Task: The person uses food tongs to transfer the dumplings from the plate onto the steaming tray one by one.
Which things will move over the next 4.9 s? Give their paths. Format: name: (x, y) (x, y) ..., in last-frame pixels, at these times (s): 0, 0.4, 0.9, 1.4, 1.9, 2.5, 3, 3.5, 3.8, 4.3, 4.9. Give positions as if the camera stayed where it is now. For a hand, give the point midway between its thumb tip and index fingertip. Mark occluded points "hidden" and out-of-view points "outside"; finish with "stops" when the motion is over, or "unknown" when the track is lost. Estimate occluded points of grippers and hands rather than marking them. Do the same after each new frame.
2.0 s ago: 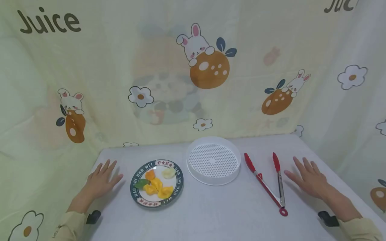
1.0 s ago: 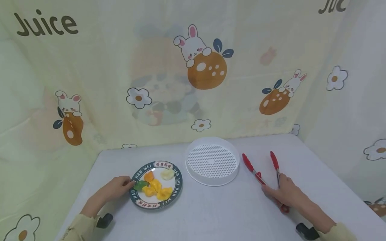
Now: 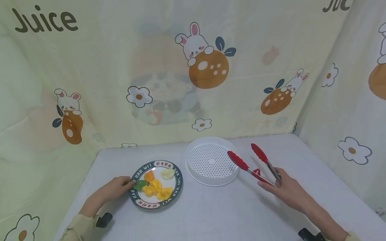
red-tipped metal tongs: (264, 172) (256, 173) (245, 175) (227, 186) (205, 193) (191, 191) (186, 193) (189, 182) (193, 180) (207, 172) (221, 163)
yellow dumpling: (164, 193) (164, 193) (164, 193) (164, 193) (164, 193) (164, 193) (166, 192) (168, 178) (170, 176) (187, 166) (202, 158)
right hand: (271, 175) (264, 177) (254, 179) (237, 189) (216, 195) (201, 193) (199, 195) (201, 186) (204, 184) (220, 175) (232, 166)

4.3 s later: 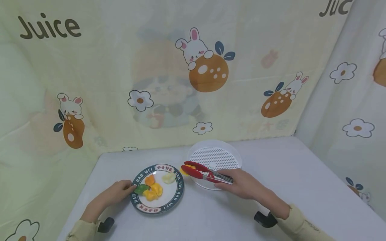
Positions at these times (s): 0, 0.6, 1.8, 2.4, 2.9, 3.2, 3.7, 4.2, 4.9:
red-tipped metal tongs: (208, 175) (222, 166) (226, 162) (219, 164) (209, 169) (201, 172) (189, 181) (189, 185) (189, 185)
yellow dumpling: (188, 169) (203, 161) (211, 161) stops
right hand: (221, 178) (234, 169) (238, 165) (229, 166) (220, 170) (212, 175) (201, 183) (199, 188) (199, 188)

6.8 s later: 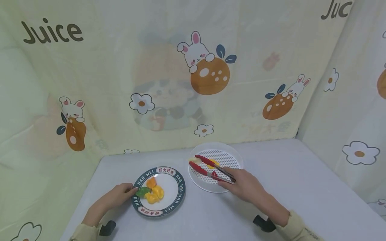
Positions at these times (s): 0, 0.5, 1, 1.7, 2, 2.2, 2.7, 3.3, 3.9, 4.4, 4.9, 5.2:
red-tipped metal tongs: (215, 172) (218, 174) (220, 174) (221, 167) (219, 169) (214, 172) (199, 184) (187, 192) (184, 192) (181, 195) (184, 194) (185, 194)
pale white dumpling: (195, 161) (202, 168) stops
right hand: (225, 175) (229, 178) (230, 178) (233, 170) (230, 173) (226, 175) (212, 187) (200, 193) (196, 194) (195, 197) stops

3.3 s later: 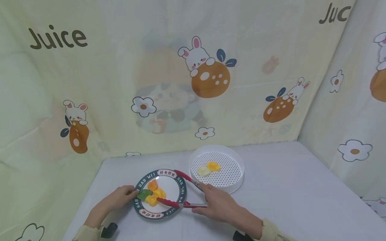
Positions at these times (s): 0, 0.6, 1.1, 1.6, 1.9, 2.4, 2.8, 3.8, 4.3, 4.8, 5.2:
red-tipped metal tongs: (188, 194) (185, 195) (182, 197) (185, 196) (185, 196) (186, 190) (189, 184) (231, 165) (237, 165) stops
yellow dumpling: (160, 193) (160, 193) (160, 193) (156, 190) (157, 189) (156, 181) (159, 174) (206, 152) (215, 153) (215, 157) (218, 156)
right hand: (201, 196) (197, 196) (196, 199) (198, 198) (198, 198) (199, 193) (202, 187) (243, 169) (250, 169) stops

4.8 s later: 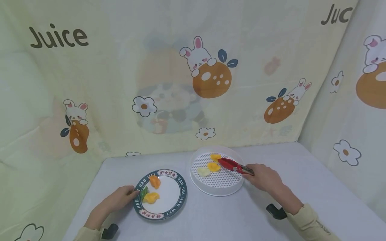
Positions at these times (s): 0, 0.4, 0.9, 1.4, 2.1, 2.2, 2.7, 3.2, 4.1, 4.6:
red-tipped metal tongs: (238, 167) (237, 166) (237, 159) (233, 159) (211, 169) (207, 171) (190, 185) (176, 188) (174, 182) (185, 179)
orange dumpling: (155, 182) (155, 182) (155, 182) (155, 182) (155, 182) (155, 182) (155, 182) (155, 182) (155, 174) (166, 170)
right hand: (250, 172) (251, 171) (249, 165) (244, 165) (224, 173) (220, 174) (203, 185) (189, 190) (188, 187) (198, 183)

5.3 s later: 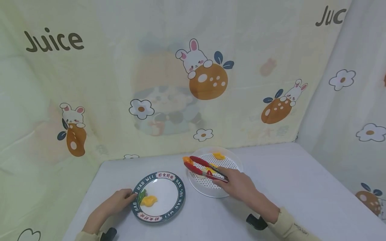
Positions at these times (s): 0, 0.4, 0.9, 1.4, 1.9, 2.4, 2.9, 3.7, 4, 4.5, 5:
red-tipped metal tongs: (209, 170) (219, 164) (215, 165) (216, 164) (219, 154) (219, 153) (213, 161) (195, 184) (189, 192) (181, 200) (177, 204)
orange dumpling: (188, 161) (200, 157) (198, 161) stops
right hand: (220, 174) (230, 169) (226, 169) (228, 169) (231, 161) (231, 159) (225, 166) (207, 185) (202, 193) (195, 200) (189, 204)

